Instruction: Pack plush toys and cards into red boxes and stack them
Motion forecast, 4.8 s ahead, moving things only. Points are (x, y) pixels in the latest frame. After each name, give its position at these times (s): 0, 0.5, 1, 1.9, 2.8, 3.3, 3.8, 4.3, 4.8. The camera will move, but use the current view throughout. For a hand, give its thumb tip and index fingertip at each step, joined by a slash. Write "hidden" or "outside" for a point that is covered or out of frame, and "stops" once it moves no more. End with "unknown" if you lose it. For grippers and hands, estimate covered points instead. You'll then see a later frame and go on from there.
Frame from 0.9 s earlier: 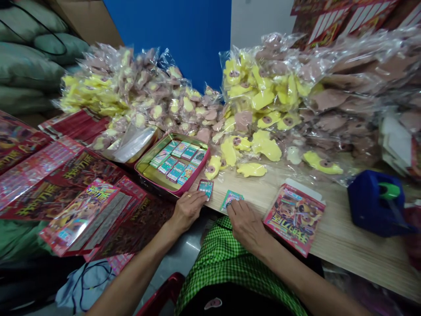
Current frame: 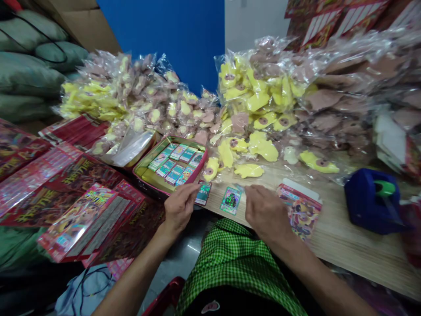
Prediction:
red printed toy box: (299, 213) (293, 218) (317, 197) (302, 195) (307, 196) (312, 186) (318, 188) (311, 185) (309, 185)
teal and orange trading card: (239, 188) (347, 174) (360, 172) hidden hidden hidden hidden hidden hidden
teal and orange trading card: hidden hidden (351, 263) (294, 253) (357, 176) (327, 173) hidden hidden hidden
left hand: (197, 190)/(202, 186) (305, 197)/(299, 182) (305, 184)/(304, 187) (296, 180)/(286, 178) (288, 187)/(290, 189) (288, 185)/(293, 185) (294, 186)/(298, 187) (293, 185)/(297, 172) (279, 180)/(285, 165)
right hand: (247, 196)/(242, 199) (378, 179)/(359, 172) (387, 176)/(381, 166) (335, 207)/(316, 195) (395, 184)/(386, 185) (359, 185)/(341, 179) (350, 199)/(337, 180) (346, 197)/(341, 179) (341, 190)/(335, 178)

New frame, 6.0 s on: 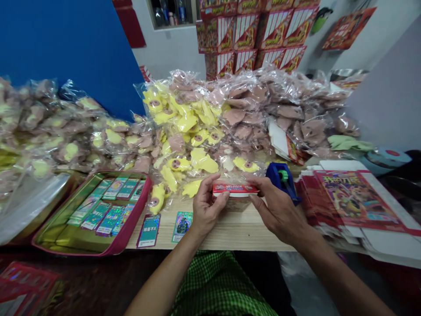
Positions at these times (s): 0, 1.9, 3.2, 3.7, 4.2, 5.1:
red printed toy box: (235, 194) (248, 200) (155, 209) outside hidden hidden
red printed toy box: (355, 198) (355, 198) hidden hidden (370, 203) (249, 241)
left hand: (227, 193)/(220, 176) (239, 205)/(244, 202) (156, 193)/(143, 169) unknown
right hand: (252, 194)/(246, 186) (288, 213)/(288, 218) unknown

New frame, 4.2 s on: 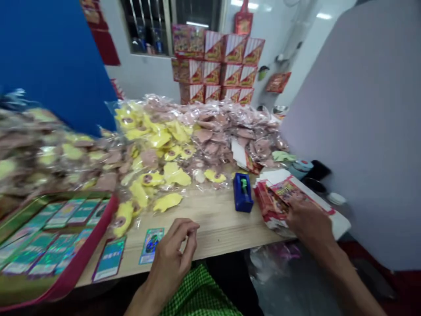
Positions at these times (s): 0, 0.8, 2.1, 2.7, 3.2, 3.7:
red printed toy box: (293, 197) (209, 236) (194, 274) (190, 285) (188, 290) (191, 241)
left hand: (191, 232)/(201, 229) (208, 253)/(205, 211) (179, 239)/(179, 230) (183, 251)/(187, 245) (183, 270)/(187, 254) (169, 237)/(173, 228)
right hand: (292, 206)/(288, 205) (222, 212)/(215, 214) (206, 231)/(203, 228) (201, 246)/(203, 250) (205, 256)/(198, 261) (246, 212)/(241, 206)

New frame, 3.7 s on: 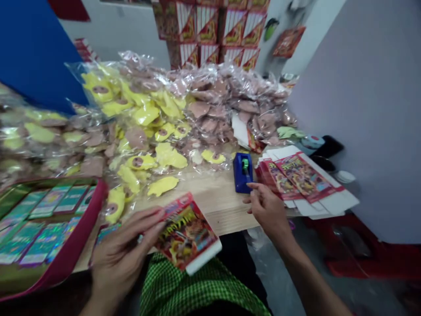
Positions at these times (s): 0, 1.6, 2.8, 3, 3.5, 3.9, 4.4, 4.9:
red printed toy box: (185, 234) (196, 197) (182, 199) (134, 182) (176, 198) (185, 217) (185, 217) (194, 211)
teal and orange trading card: (145, 231) (145, 231) (145, 231) (145, 231) (150, 238) (156, 245) (140, 246) (197, 203)
left hand: (162, 225)/(166, 217) (186, 202)/(189, 198) (177, 202)/(184, 192) (115, 183)/(102, 170) (157, 207)/(151, 192) (105, 275)/(119, 247) (105, 264)/(113, 256) (191, 209)/(184, 192)
right hand: (247, 194)/(242, 188) (249, 204)/(255, 212) (200, 199)/(214, 171) (224, 189)/(225, 175) (160, 260)/(149, 251) (178, 244)/(168, 247) (169, 231)/(164, 232) (209, 192)/(202, 189)

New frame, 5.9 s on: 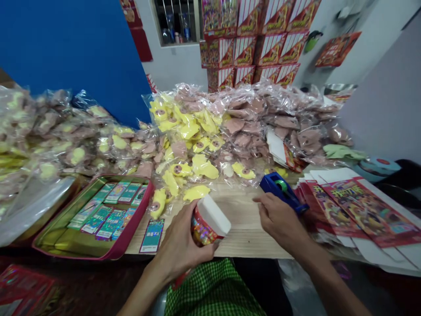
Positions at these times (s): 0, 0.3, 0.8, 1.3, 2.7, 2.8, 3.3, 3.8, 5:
red printed toy box: (203, 233) (199, 230) (201, 217) (203, 207) (204, 221) (204, 220) (215, 222) (223, 201) (218, 213)
bagged brown plush toy: hidden hidden (303, 133) (303, 125) (248, 207) (256, 197) (247, 216) hidden hidden
left hand: (213, 240)/(203, 199) (212, 232)/(207, 203) unknown
right hand: (259, 203)/(250, 201) (249, 177)/(247, 177) (287, 135)/(294, 131) (306, 121)/(307, 128) (271, 199)/(267, 206) (276, 195)/(274, 202) (262, 213)/(253, 219) (246, 211)/(232, 191) (240, 216)/(232, 210)

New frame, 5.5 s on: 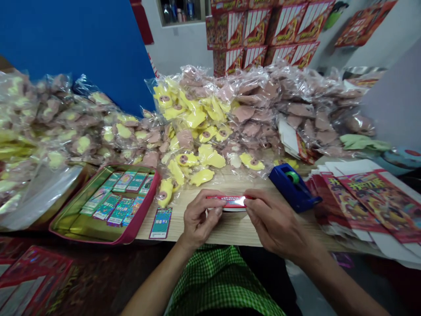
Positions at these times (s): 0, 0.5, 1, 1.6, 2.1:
red printed toy box: (227, 204) (230, 207) (234, 207) (233, 206) (236, 205)
right hand: (252, 210)/(242, 210) (269, 215)/(256, 201) (298, 211)/(310, 191) (294, 197)/(297, 197) (293, 203)/(304, 210)

